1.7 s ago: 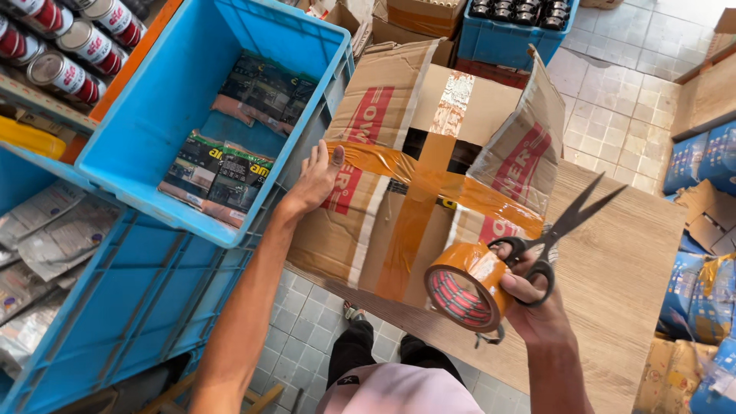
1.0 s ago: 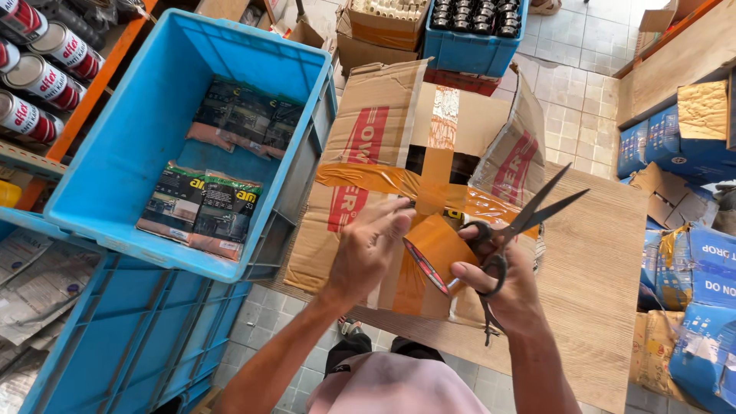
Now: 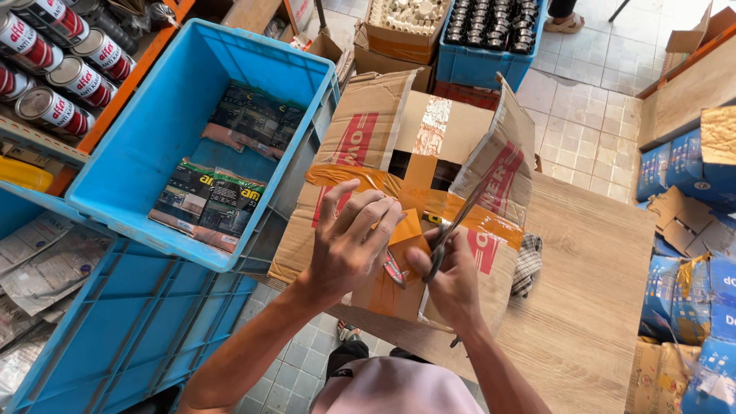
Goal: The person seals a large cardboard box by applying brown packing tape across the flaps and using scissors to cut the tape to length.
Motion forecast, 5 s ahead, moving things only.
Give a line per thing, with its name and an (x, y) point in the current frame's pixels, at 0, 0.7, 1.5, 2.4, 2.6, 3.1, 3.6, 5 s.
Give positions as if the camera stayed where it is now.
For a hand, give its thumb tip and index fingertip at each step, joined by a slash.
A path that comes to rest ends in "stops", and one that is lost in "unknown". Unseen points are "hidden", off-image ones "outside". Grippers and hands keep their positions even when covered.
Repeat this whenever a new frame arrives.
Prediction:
brown packing tape roll: (404, 248) (417, 250) (386, 152) (390, 134) (391, 133) (397, 138) (393, 137) (433, 205)
black-handled scissors: (450, 232) (461, 220) (419, 133) (392, 89) (391, 86) (394, 84) (402, 90) (446, 173)
left hand: (403, 210)/(401, 208) (413, 154)/(411, 153) (354, 28)/(349, 33) (365, 70)/(363, 72) (366, 72)/(365, 74) (370, 87)/(369, 92) (371, 76)/(374, 78) (402, 123)/(388, 97)
right hand: (409, 253)/(428, 238) (411, 253)/(427, 226) (383, 163)/(406, 151) (366, 109)/(389, 109) (366, 106)/(390, 107) (370, 104)/(394, 100) (372, 110)/(395, 106) (420, 199)/(446, 196)

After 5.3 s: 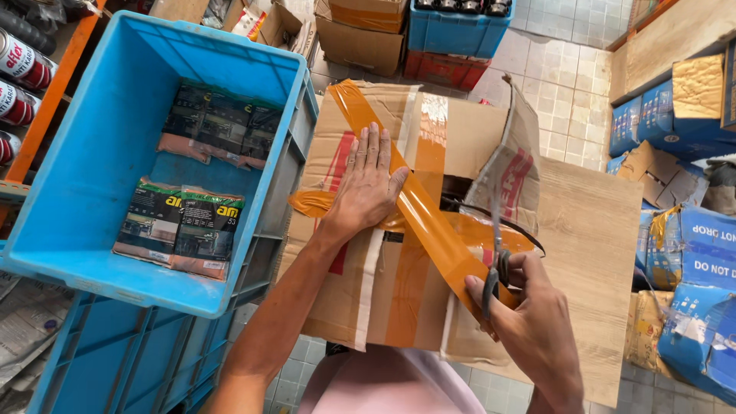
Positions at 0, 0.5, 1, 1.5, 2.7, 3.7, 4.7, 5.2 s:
brown packing tape roll: (488, 299) (516, 340) (520, 351) (530, 382) (532, 405) (490, 385) (490, 379) (499, 387)
black-handled scissors: (498, 255) (537, 309) (533, 308) (544, 352) (550, 378) (513, 367) (515, 363) (517, 357)
large cardboard box with red lettering: (416, 221) (415, 222) (413, 225) (408, 217) (401, 220) (387, 229) stops
left hand: (404, 169)/(385, 132) (435, 223)/(417, 181) (468, 318)/(449, 229) (451, 309)/(452, 241) (515, 377)/(521, 317) (509, 357)/(520, 317) (508, 354)/(505, 325) (479, 389)/(500, 371)
right hand: (470, 285)/(495, 278) (504, 333)/(525, 328) (504, 339)/(528, 334) (518, 378)/(535, 368) (523, 398)/(539, 388) (492, 385)/(504, 369) (491, 383)/(503, 367) (491, 378)/(502, 361)

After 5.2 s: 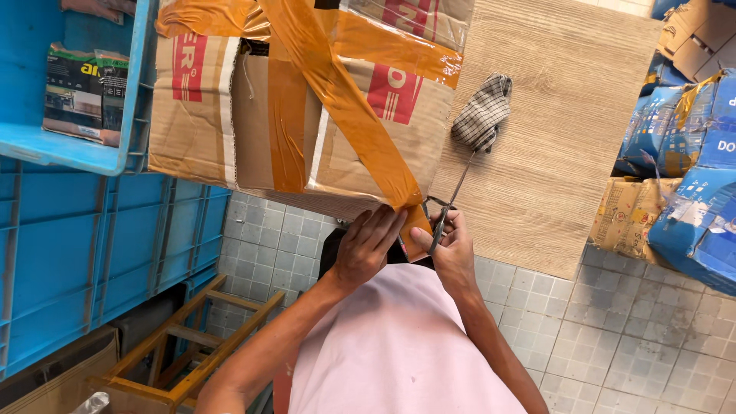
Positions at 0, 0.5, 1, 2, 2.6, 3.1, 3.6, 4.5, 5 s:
brown packing tape roll: (416, 236) (411, 231) (415, 238) (417, 257) (418, 256) (417, 255) (407, 278) (377, 256) (379, 256)
black-handled scissors: (446, 210) (441, 206) (450, 211) (488, 225) (454, 212) (443, 212) (444, 248) (431, 208) (449, 208)
left hand: (387, 234)/(410, 215) (396, 237)/(417, 224) (397, 226)/(421, 209) (413, 249)/(430, 235) (415, 245)/(430, 235) (415, 247)/(432, 234) (410, 271)/(426, 258) (376, 242)/(394, 234) (379, 244)/(399, 237)
right hand: (414, 230)/(433, 217) (410, 227)/(430, 212) (416, 233)/(435, 219) (484, 260)/(496, 237) (458, 239)/(478, 225) (450, 239)/(468, 228) (461, 271)/(466, 250) (403, 203)/(434, 187) (423, 212)/(446, 198)

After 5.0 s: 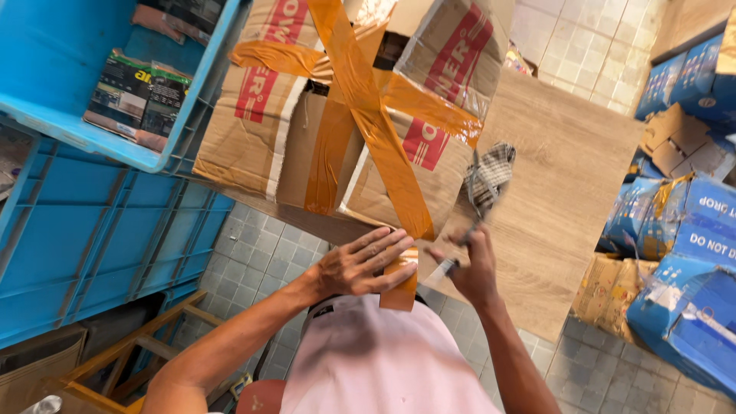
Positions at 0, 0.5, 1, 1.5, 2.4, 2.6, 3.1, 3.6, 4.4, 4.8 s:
brown packing tape roll: (398, 282) (411, 280) (376, 240) (266, 166) (281, 141) (295, 120) (292, 126) (300, 135) (360, 136) (402, 102)
black-handled scissors: (457, 253) (492, 312) (468, 295) (329, 241) (355, 160) (359, 149) (364, 147) (370, 159) (424, 169) (435, 173)
left hand: (400, 271)/(418, 267) (402, 276)/(421, 260) (324, 216)/(340, 191) (230, 124)/(233, 125) (260, 49)/(267, 53) (267, 58)/(283, 58) (270, 70)/(276, 65) (268, 65)/(259, 53) outside outside
right hand: (432, 253)/(455, 243) (428, 314)/(460, 291) (398, 285)/(434, 270) (289, 220)/(321, 212) (314, 150)/(341, 157) (317, 138)/(351, 142) (322, 146)/(352, 144) (311, 173)/(342, 155) (368, 156)/(381, 152) (378, 138)/(404, 120)

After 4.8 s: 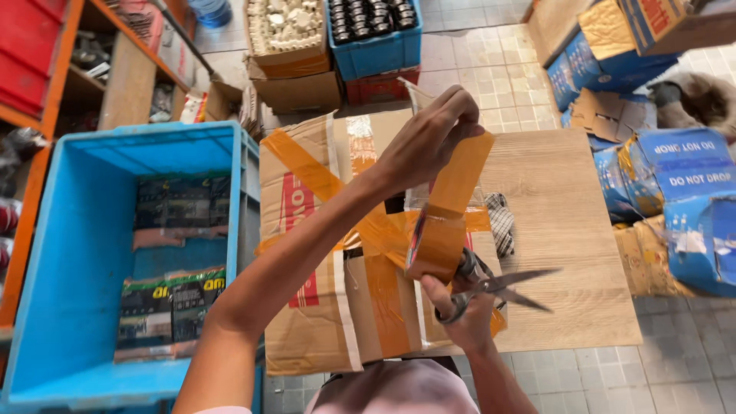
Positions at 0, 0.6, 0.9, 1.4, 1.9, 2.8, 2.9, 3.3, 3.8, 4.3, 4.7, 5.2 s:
brown packing tape roll: (435, 246) (431, 182) (442, 164) (443, 150) (441, 150) (442, 151) (442, 153) (450, 133) (432, 186) (406, 227) (408, 225) (383, 261)
black-handled scissors: (488, 285) (485, 192) (494, 166) (490, 149) (491, 138) (484, 159) (484, 163) (487, 151) (477, 197) (471, 215) (465, 230) (445, 263)
large cardboard box with red lettering: (374, 239) (373, 228) (375, 222) (369, 227) (369, 224) (371, 219) (372, 220) (375, 211) (378, 202) (379, 212) (381, 215) (378, 232)
left hand: (477, 125)/(466, 127) (441, 105)/(438, 110) (464, 101)/(465, 97) (458, 104)/(452, 102) (445, 110)/(442, 109) (456, 111)/(447, 116) (455, 114)/(447, 124) (450, 124)/(459, 114) (450, 133)/(461, 120) (450, 147)/(458, 130) (445, 166)/(453, 144) (428, 199)/(439, 173)
right hand: (425, 277)/(435, 251) (433, 195)/(431, 180) (441, 163)/(448, 152) (443, 143)/(447, 135) (449, 134)/(447, 128) (440, 156)/(458, 184) (439, 157)/(451, 184) (445, 142)/(443, 140) (432, 194)/(435, 195) (414, 221)/(410, 225) (418, 234)/(421, 231) (392, 271)/(393, 265)

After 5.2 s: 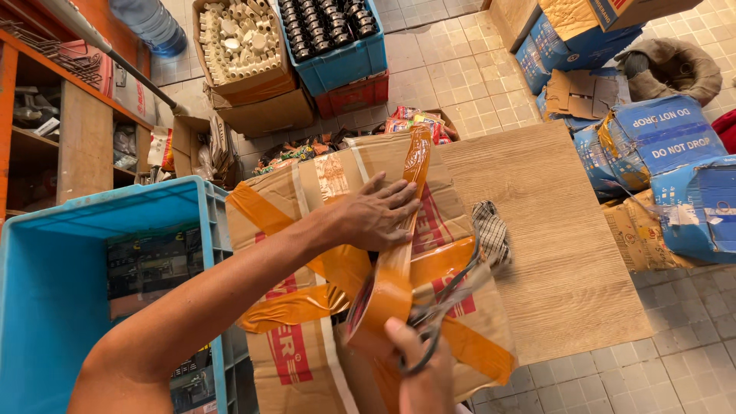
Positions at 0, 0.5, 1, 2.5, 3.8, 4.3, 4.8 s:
brown packing tape roll: (376, 315) (337, 393) outside outside outside outside outside
black-handled scissors: (443, 308) (401, 393) outside (379, 344) (330, 356) (334, 358) (324, 358)
large cardboard box with red lettering: (366, 278) (357, 291) (354, 290) (347, 285) stops
left hand: (415, 235)/(422, 201) (407, 271)/(417, 226) (384, 301)/(398, 257) outside/(321, 395) outside outside outside
right hand: (387, 326)/(387, 316) (338, 406)/(341, 402) outside (349, 356)/(341, 338) (349, 355)/(306, 340) (340, 360)/(304, 336) (330, 365)/(303, 338)

